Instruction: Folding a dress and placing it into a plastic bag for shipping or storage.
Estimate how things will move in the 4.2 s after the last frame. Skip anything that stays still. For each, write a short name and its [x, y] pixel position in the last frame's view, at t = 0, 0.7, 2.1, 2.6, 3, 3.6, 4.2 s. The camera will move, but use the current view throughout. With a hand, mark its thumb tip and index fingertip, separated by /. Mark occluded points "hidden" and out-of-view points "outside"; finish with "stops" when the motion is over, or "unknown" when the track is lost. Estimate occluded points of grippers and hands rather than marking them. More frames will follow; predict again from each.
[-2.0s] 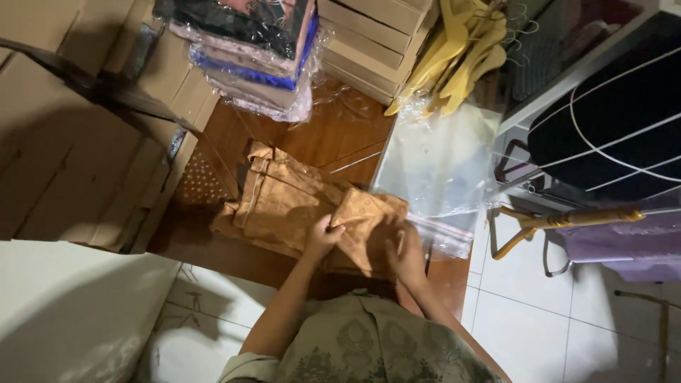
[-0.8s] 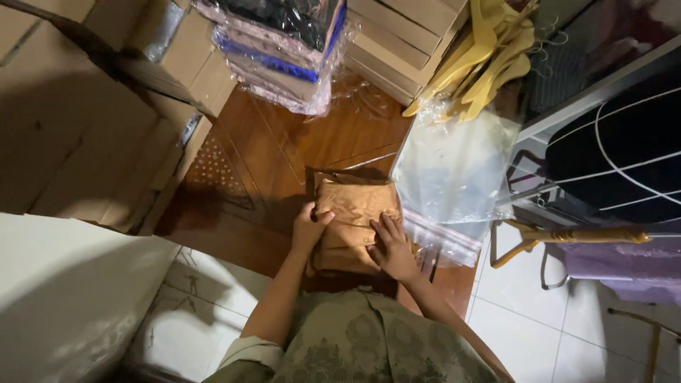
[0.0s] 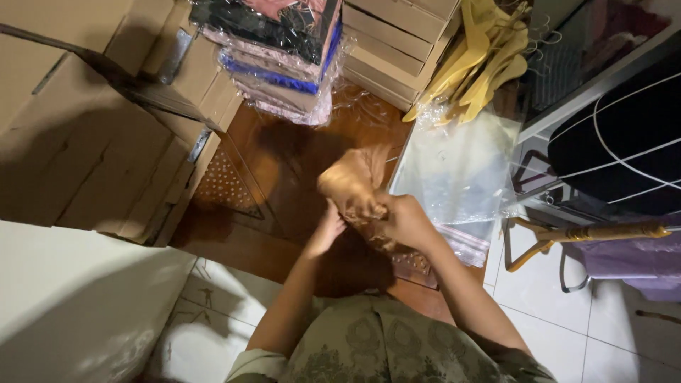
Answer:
orange satin dress: [360, 194] [345, 223] [351, 215] [350, 214] [350, 213] [350, 219] [348, 220]
left hand: [337, 194]/[347, 206] [315, 227]/[302, 218] [350, 212]/[350, 192] [355, 212]/[358, 194] [355, 212]/[363, 197] [365, 223]/[361, 197] [387, 285]/[395, 255]
right hand: [374, 225]/[370, 204] [376, 244]/[383, 233] [347, 236]/[351, 211] [349, 241]/[353, 218] [349, 240]/[353, 214] [385, 239]/[386, 222] [437, 250]/[441, 240]

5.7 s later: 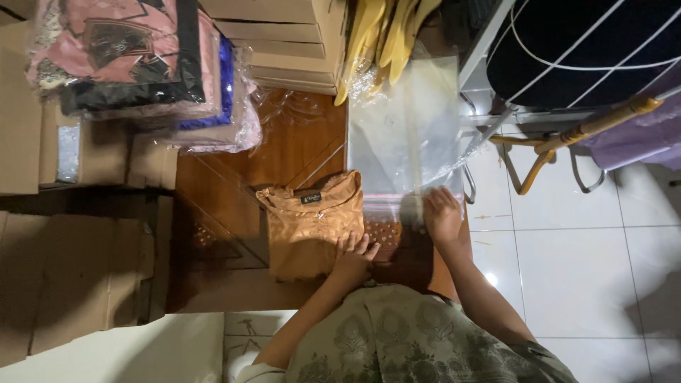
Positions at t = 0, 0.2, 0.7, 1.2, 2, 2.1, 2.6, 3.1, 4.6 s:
clear plastic bag: [406, 138] [405, 138] [407, 141] [406, 133] [406, 132] [408, 132] [408, 138] [406, 176] [284, 154]
left hand: [369, 274]/[377, 245] [375, 273]/[378, 246] [399, 225]/[394, 206] [387, 206]/[393, 194] [385, 189]/[393, 187] [387, 188]/[392, 185] [397, 197]/[393, 191] [374, 195]/[369, 181] [250, 200]/[237, 200]
right hand: [423, 198]/[424, 197] [424, 197]/[425, 196] [425, 200]/[428, 201] [437, 194]/[439, 193] [437, 189]/[440, 187] [438, 188]/[440, 186] [436, 188]/[439, 185] [444, 191]/[447, 186] [435, 170]/[437, 122]

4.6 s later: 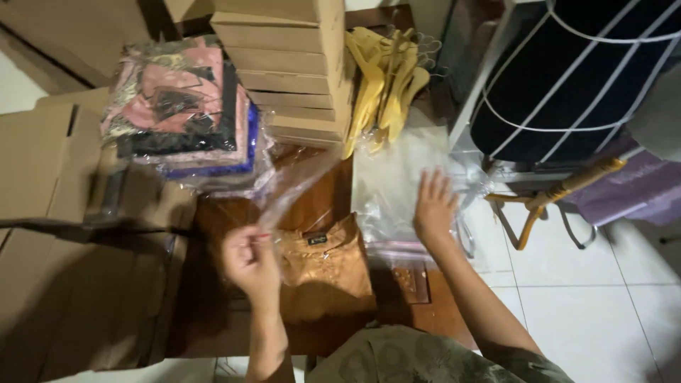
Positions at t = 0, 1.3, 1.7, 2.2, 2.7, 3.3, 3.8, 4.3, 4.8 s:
orange satin dress: [320, 270] [310, 270] [363, 224] [383, 227] [381, 206] [450, 180] [450, 191] [449, 208] [472, 228]
clear plastic bag: [298, 191] [213, 260] [230, 312] [277, 291] [264, 269] [266, 240] [301, 230] [363, 231] [370, 216]
left hand: [267, 229]/[256, 229] [201, 295]/[194, 296] [292, 262]/[282, 256] [326, 262]/[318, 256] [273, 242]/[270, 226] [305, 258]/[267, 242] [363, 267]/[315, 247] [395, 294]/[392, 287] [377, 277]/[380, 275]
right hand: [427, 214]/[426, 173] [331, 274]/[332, 261] [385, 242]/[384, 226] [402, 237]/[404, 226] [403, 222]/[408, 212] [474, 209]/[473, 207] [459, 219]/[474, 212] [461, 225]/[475, 220] [480, 248]/[495, 240]

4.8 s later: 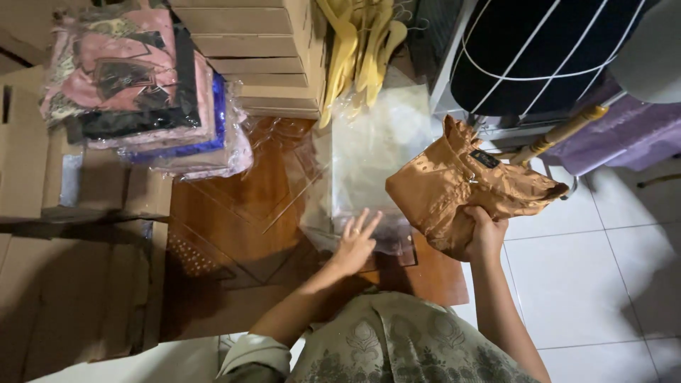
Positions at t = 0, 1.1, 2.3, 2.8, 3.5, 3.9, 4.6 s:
orange satin dress: [460, 189] [452, 206] [431, 207] [428, 204] [398, 191] [381, 192] [373, 199]
clear plastic bag: [356, 186] [350, 181] [342, 178] [342, 177] [320, 180] [310, 192] [311, 190]
left hand: [368, 246]/[370, 244] [381, 226]/[374, 218] [384, 231]/[388, 200] [378, 229]/[381, 196] [368, 227]/[360, 190] stops
right hand: [469, 208]/[483, 199] [461, 228]/[472, 220] [422, 207]/[430, 218] [412, 214]/[413, 221] [382, 196]/[388, 207] [363, 223]/[368, 217] [386, 203]/[394, 200]

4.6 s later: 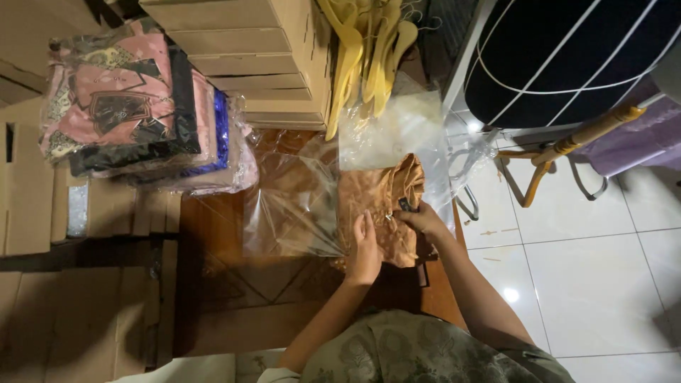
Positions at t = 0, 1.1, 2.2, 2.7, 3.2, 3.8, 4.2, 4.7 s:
orange satin dress: [380, 213] [332, 248] [298, 257] [312, 246] [316, 245] [321, 268] [327, 261] [294, 218]
clear plastic bag: [314, 207] [331, 247] [304, 257] [320, 246] [326, 245] [328, 263] [329, 258] [291, 218]
left hand: [372, 249]/[364, 212] [415, 287]/[419, 239] [357, 303]/[363, 303] [344, 256]/[327, 223] [356, 242]/[350, 213] [325, 207]/[316, 193] [321, 207]/[317, 210] [231, 243]/[232, 242]
right hand: [393, 218]/[402, 213] [349, 251]/[355, 245] [362, 250]/[340, 244] [398, 244]/[392, 234] [389, 277]/[403, 265] [418, 236]/[425, 234] [377, 259]/[379, 257] [362, 238]/[359, 233]

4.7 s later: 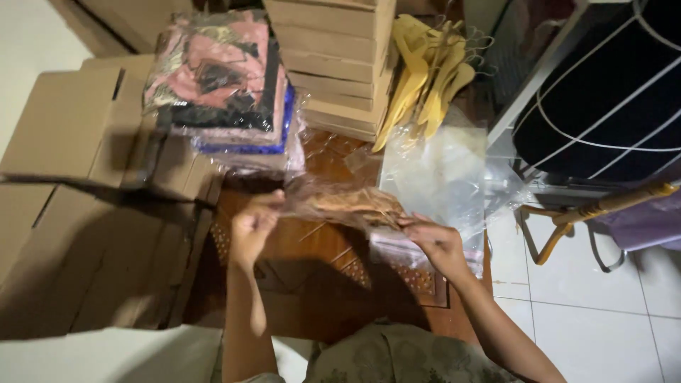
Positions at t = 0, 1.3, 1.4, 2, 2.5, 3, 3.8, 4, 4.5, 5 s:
orange satin dress: [346, 205] [352, 233] [353, 232] [354, 235] [353, 234] [354, 233] [379, 277] [378, 273] [326, 240] [188, 41]
clear plastic bag: [343, 205] [353, 238] [354, 235] [354, 237] [353, 235] [355, 234] [379, 277] [378, 273] [324, 239] [188, 41]
left hand: [282, 216]/[282, 215] [314, 257]/[322, 258] [315, 253]/[322, 255] [320, 252]/[316, 251] [312, 251]/[302, 241] [324, 278]/[340, 249] [351, 273]/[342, 276] [344, 268]/[340, 275] [281, 249]/[286, 243] [153, 92]/[173, 100]
right hand: [404, 238]/[403, 232] [407, 248]/[405, 256] [411, 245]/[408, 257] [400, 241]/[408, 228] [375, 266]/[354, 255] [384, 261]/[366, 246] [410, 259]/[417, 259] [409, 264]/[412, 257] [367, 238]/[366, 233] [256, 107]/[265, 75]

